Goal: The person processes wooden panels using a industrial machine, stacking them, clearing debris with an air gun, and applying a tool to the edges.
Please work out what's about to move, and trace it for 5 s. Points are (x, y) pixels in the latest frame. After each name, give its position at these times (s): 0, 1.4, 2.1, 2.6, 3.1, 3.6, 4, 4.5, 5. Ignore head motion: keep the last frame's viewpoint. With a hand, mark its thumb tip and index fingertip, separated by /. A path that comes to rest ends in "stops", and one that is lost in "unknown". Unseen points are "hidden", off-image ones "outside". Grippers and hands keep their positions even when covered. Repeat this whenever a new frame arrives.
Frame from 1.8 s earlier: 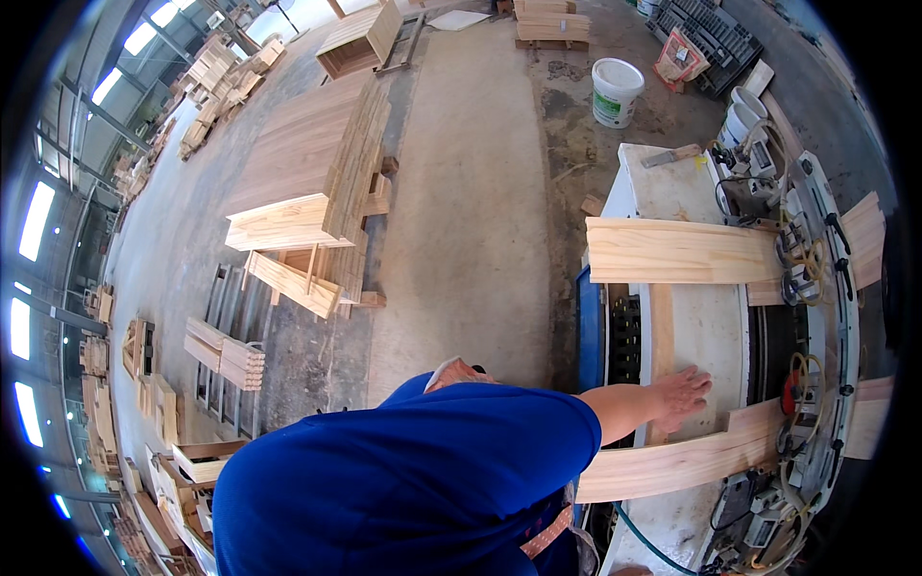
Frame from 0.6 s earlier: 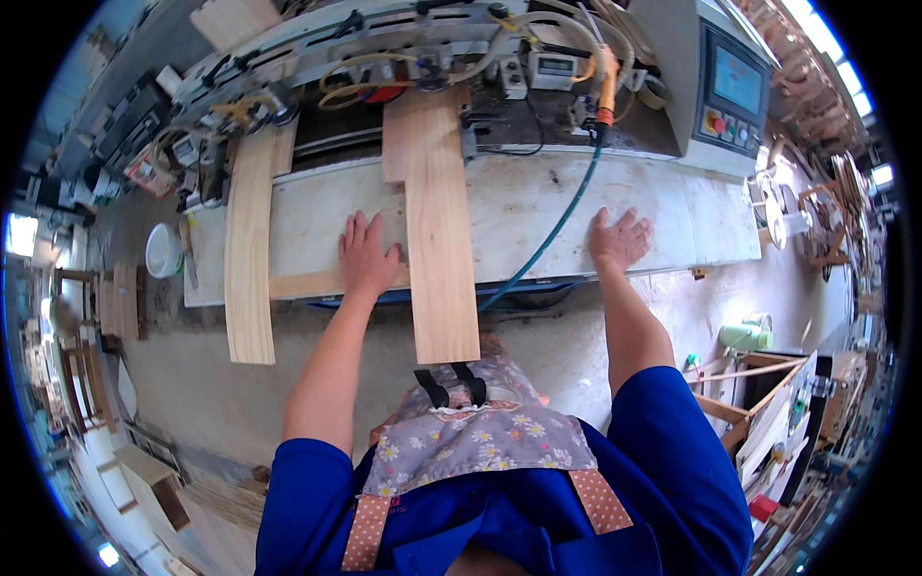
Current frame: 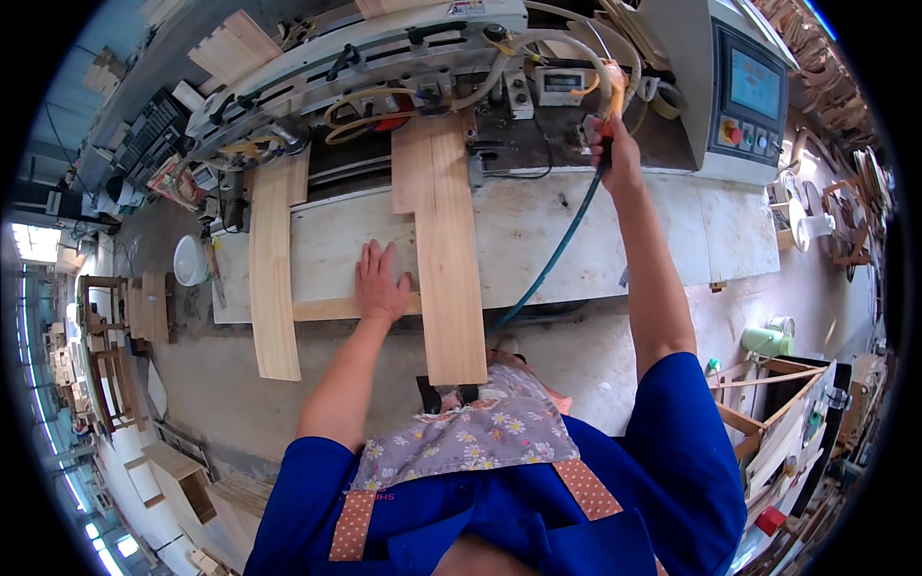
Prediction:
orange air gun: (614, 95) (550, 345) (506, 398) (585, 380) (692, 239) (618, 70) (588, 123) stops
left hand: (405, 277)/(389, 245) (408, 274)/(390, 244) (402, 258)/(390, 232) (395, 264)/(384, 238) (391, 279)/(382, 247) (390, 299)/(381, 263) (387, 302)/(378, 266) (378, 297)/(371, 265) (379, 281)/(370, 252)
right hand: (617, 112)/(595, 122) (531, 375)/(534, 375) (504, 418)/(515, 413) (570, 395)/(562, 404) (677, 252)/(667, 263) (607, 74)/(619, 88) (605, 237)/(632, 225) (598, 240)/(621, 224) (539, 422)/(543, 420)

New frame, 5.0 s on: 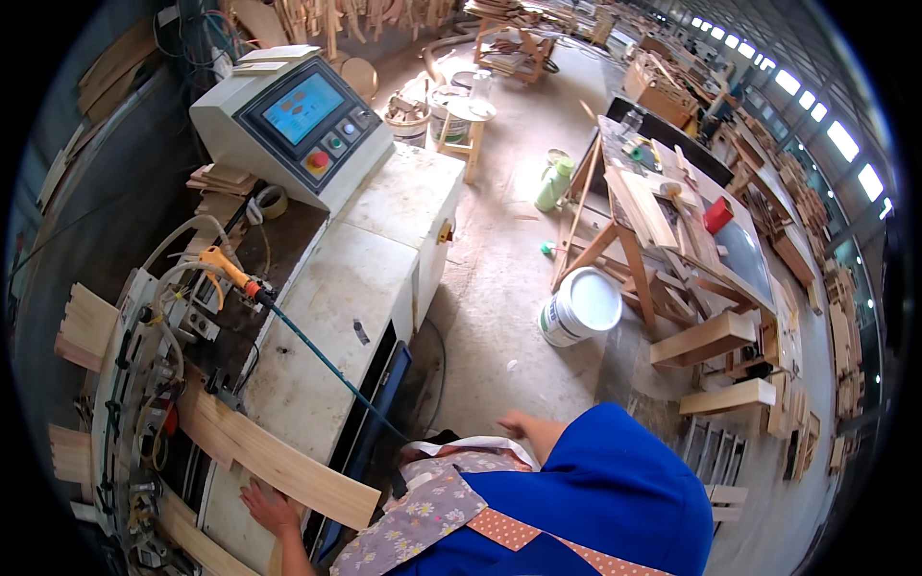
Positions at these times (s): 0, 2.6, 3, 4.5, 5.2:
left hand: (277, 490)/(251, 479) (245, 406)/(222, 400) (240, 408)/(221, 403) (277, 348)/(258, 331) (259, 367)/(238, 354)

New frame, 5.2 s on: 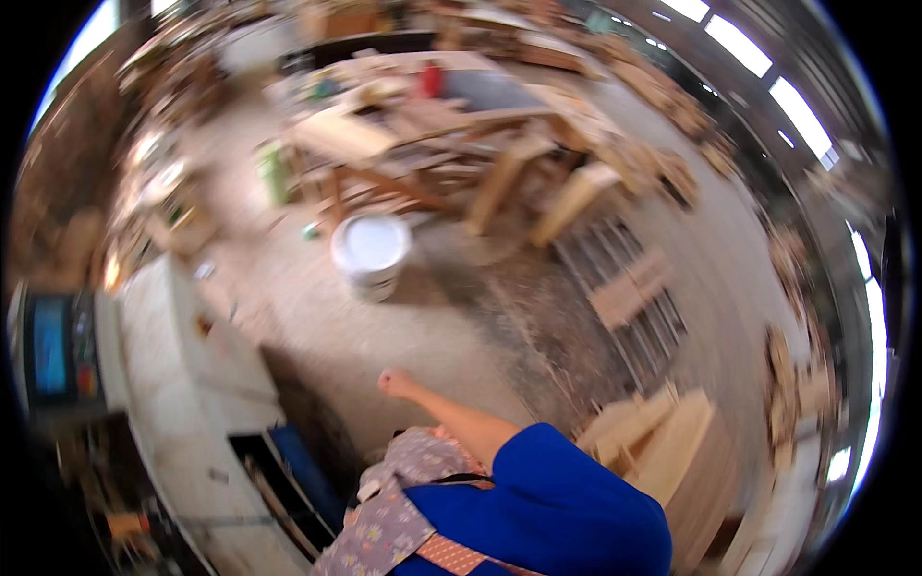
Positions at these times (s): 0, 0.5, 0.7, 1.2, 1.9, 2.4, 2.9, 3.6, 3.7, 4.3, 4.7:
right hand: (384, 385)/(387, 389) (215, 459)/(196, 444) (218, 456)/(199, 444) (209, 453)/(191, 439) (213, 454)/(195, 441) (215, 456)/(197, 443) (211, 453)/(195, 441) (218, 464)/(200, 451) stops

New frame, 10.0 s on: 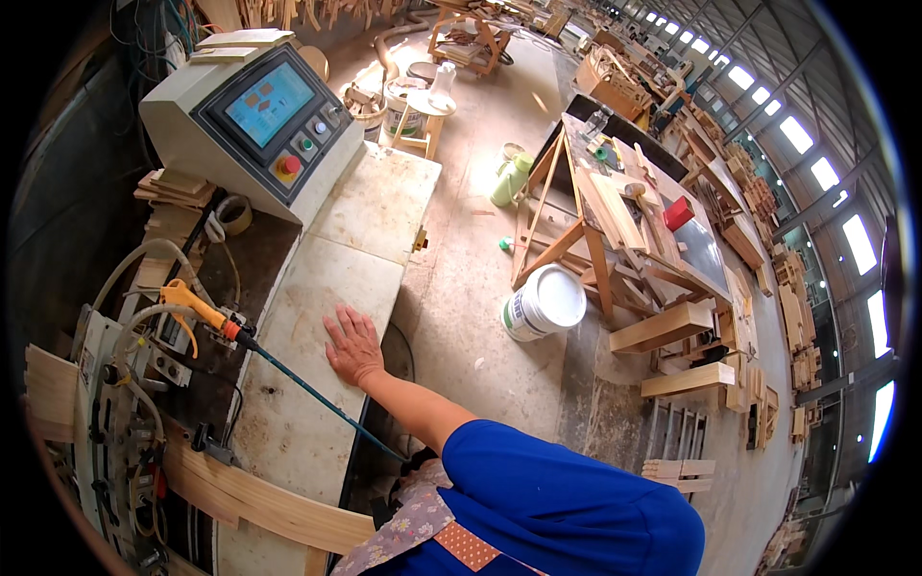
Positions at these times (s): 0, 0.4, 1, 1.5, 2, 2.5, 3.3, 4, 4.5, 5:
right hand: (329, 345)/(328, 318) (330, 346)/(328, 319) (338, 350)/(331, 326) (347, 332)/(340, 307) (348, 332)/(341, 307) (346, 333)/(341, 308) (344, 332)/(340, 307) (341, 328)/(336, 303) (336, 320)/(332, 294) (310, 500)/(277, 471)

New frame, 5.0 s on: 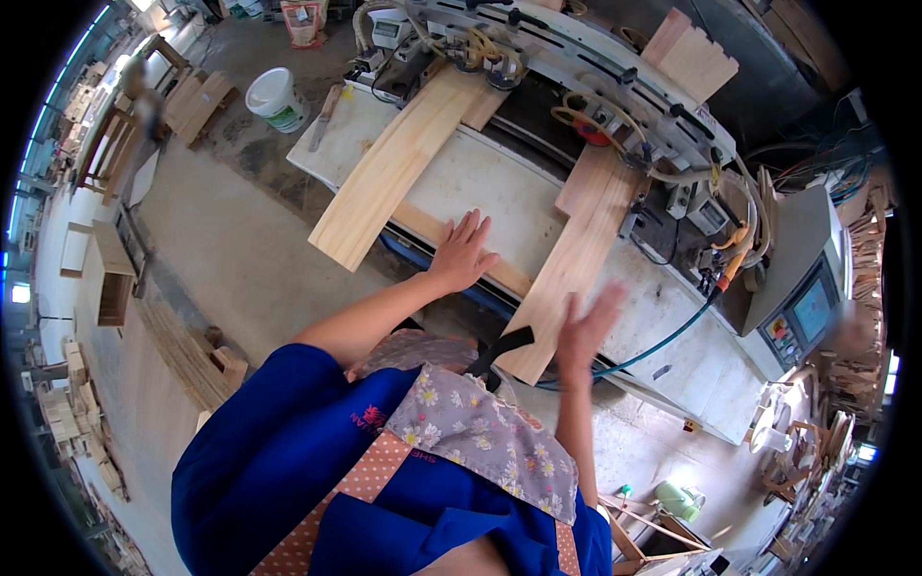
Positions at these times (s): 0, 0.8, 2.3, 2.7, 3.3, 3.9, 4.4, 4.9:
left hand: (493, 256)/(483, 221) (421, 202)/(406, 156) stops
right hand: (572, 299)/(612, 281) (540, 306)/(572, 280) (542, 303)/(574, 279) (539, 304)/(572, 281) (535, 306)/(569, 282) (533, 305)/(568, 283) (578, 250)/(604, 230) outside

